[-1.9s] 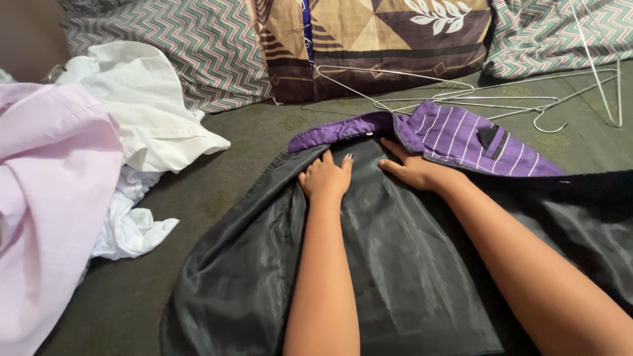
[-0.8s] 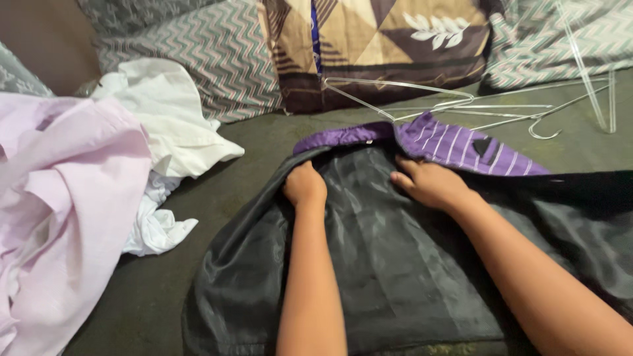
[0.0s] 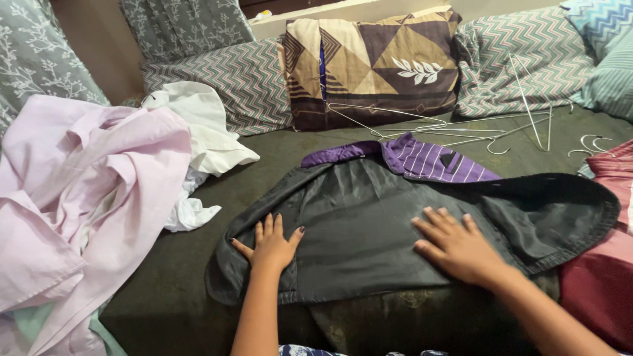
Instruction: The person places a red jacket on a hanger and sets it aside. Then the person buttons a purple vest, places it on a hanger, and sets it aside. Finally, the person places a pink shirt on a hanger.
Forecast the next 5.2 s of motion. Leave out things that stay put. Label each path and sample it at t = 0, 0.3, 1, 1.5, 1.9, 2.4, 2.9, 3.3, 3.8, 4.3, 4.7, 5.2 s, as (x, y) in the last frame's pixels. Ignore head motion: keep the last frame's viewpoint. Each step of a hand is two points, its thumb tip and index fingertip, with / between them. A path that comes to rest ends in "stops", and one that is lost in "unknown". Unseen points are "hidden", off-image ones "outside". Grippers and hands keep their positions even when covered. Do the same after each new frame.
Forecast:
purple vest with black lining: (381, 218) (381, 216) (384, 216) (385, 215) (382, 215) (388, 215) (395, 215) (388, 212) (387, 210) (390, 208) stops
left hand: (304, 230)/(277, 215) (342, 231)/(324, 208) (387, 286)/(381, 268) (385, 283)/(375, 283) (346, 241)/(332, 218) (242, 235)/(220, 228) (286, 240)/(267, 229) (388, 275)/(384, 264) (381, 242)/(372, 236) (390, 230)/(384, 229) (395, 231)/(396, 234) (393, 235)/(396, 237)
right hand: (420, 247)/(416, 217) (417, 249)/(419, 216) (427, 281)/(424, 263) (426, 289)/(427, 284) (402, 261)/(397, 226) (553, 190)/(565, 165) (478, 236)/(480, 233) (443, 233)/(440, 218) (413, 226)/(406, 216) (408, 223)/(399, 215) (408, 225)/(402, 213) (409, 229)/(401, 221)

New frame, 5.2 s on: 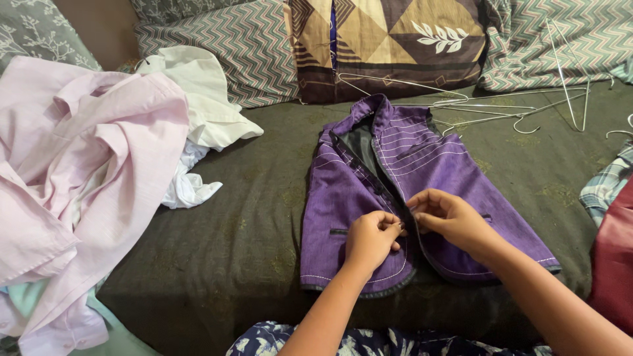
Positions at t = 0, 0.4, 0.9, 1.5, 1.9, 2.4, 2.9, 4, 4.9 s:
left hand: (400, 223)/(402, 225) (400, 217)/(399, 223) (395, 218)/(396, 222) (393, 216)/(391, 222) (395, 214)/(397, 218) (390, 215)/(392, 218) (396, 216)/(399, 226) (396, 217)/(404, 223) (309, 247)/(306, 226)
right hand: (417, 217)/(408, 207) (408, 223)/(406, 203) (405, 227)/(406, 207) (406, 224)/(400, 209) (415, 222)/(404, 211) (407, 226)/(403, 221) (409, 227)/(409, 216) (419, 210)/(411, 210) (543, 281)/(496, 233)

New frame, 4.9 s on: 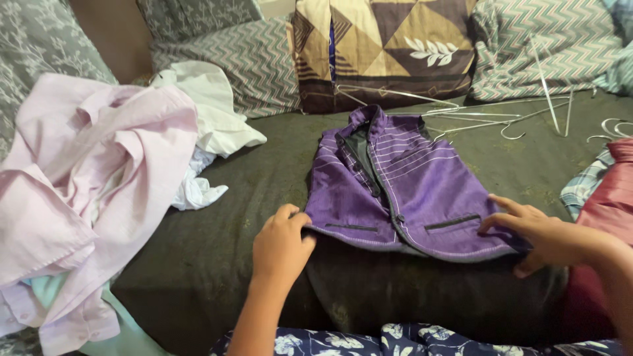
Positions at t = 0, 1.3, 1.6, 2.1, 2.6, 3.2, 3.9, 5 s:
purple vest with black lining: (394, 188) (389, 94) (388, 206) stops
left hand: (309, 238)/(306, 219) (252, 112)/(271, 88) (290, 297)/(300, 283) (373, 196)/(375, 189) (381, 198)/(375, 194) (382, 192)/(380, 189) (384, 185)/(381, 191) (381, 190)/(382, 187)
right hand: (525, 274)/(483, 231) (535, 102)/(524, 110) (526, 290)/(501, 284) (395, 193)/(390, 194) (394, 192)/(392, 199) (399, 194)/(393, 195) (393, 193)/(389, 191) (394, 193)/(390, 191)

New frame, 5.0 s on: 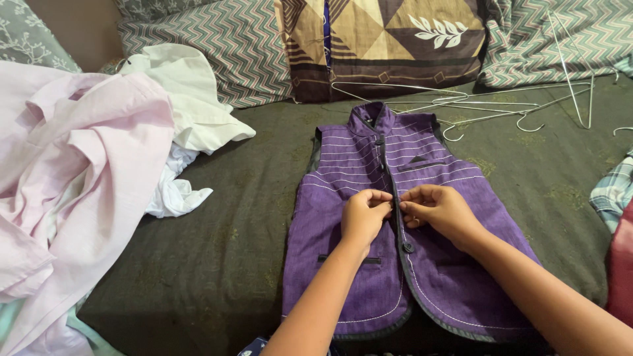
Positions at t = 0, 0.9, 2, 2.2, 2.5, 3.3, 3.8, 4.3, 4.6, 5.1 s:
purple vest with black lining: (398, 216) (396, 219) (421, 243) (421, 243) (422, 236) (420, 236) (423, 240) (418, 236) (415, 234) (412, 235)
left hand: (391, 202)/(392, 197) (385, 199)/(387, 202) (419, 224)/(413, 217) (410, 200)/(406, 199) (408, 200)/(397, 203) (402, 200)/(404, 199) (405, 205)/(407, 204) (402, 189)/(403, 202) (398, 194)/(401, 201) (394, 198)/(377, 177)
right hand: (406, 205)/(401, 201) (396, 213)/(401, 203) (421, 206)/(414, 209) (421, 206)/(411, 208) (429, 198)/(414, 196) (425, 200)/(415, 190) (421, 201)/(412, 197) (418, 208)/(415, 199) (416, 203)/(409, 194) (413, 204)/(412, 196)

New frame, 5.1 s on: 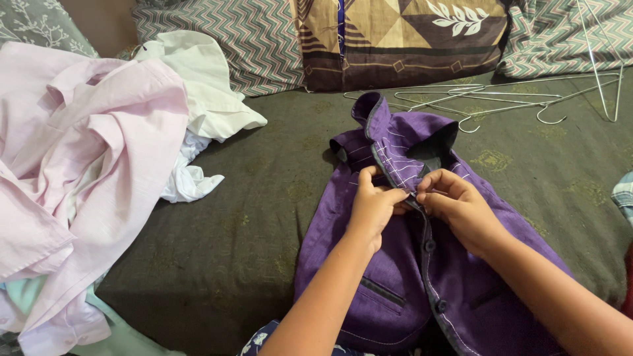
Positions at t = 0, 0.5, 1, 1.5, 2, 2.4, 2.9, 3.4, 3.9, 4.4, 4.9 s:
purple vest with black lining: (421, 227) (420, 229) (422, 231) (429, 235) (437, 239) (435, 239) (434, 239) (435, 238) (424, 243) (423, 242) (426, 230)
left hand: (404, 190)/(387, 168) (404, 188)/(395, 183) (414, 189)/(410, 206) (432, 195)/(434, 207) (423, 183)/(417, 176) (427, 191)/(414, 188) (422, 186)/(421, 182) (424, 177)/(424, 190) (404, 187)/(393, 179) (404, 180)/(395, 161) (357, 188)/(350, 186)
right hand: (424, 197)/(423, 188) (416, 200)/(419, 190) (423, 196)/(422, 193) (436, 195)/(431, 192) (450, 183)/(443, 177) (439, 185)/(443, 182) (443, 190)/(436, 180) (436, 194)/(434, 185) (423, 208)/(423, 192) (443, 181)/(430, 177) (480, 191)/(486, 185)

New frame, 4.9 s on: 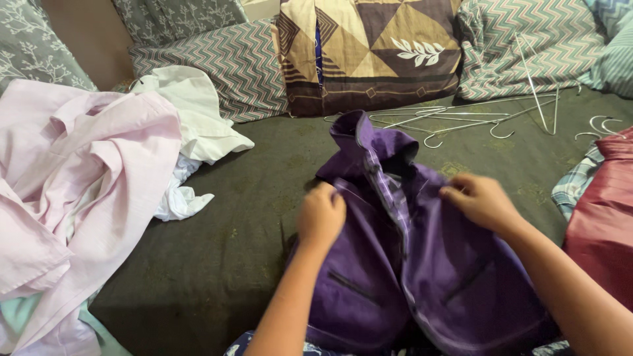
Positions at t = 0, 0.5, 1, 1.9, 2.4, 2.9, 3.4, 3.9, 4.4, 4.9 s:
purple vest with black lining: (404, 232) (397, 212) (399, 211) (415, 31) (394, 212) (388, 206) stops
left hand: (339, 194)/(332, 192) (300, 218)/(281, 232) (305, 219)/(306, 216) (265, 69)/(253, 7) (304, 277)/(302, 252) (398, 245)/(392, 215) (401, 246)/(396, 217) (366, 211)/(343, 188) (331, 204)/(308, 184) (331, 205)/(310, 187)
right hand: (444, 192)/(450, 188) (491, 195)/(514, 199) (498, 187)/(485, 191) (594, 20)/outside (520, 263)/(503, 247) (394, 230)/(391, 201) (377, 175)/(377, 158) (373, 155)/(383, 142) (334, 189)/(330, 171) (315, 167)/(318, 149)

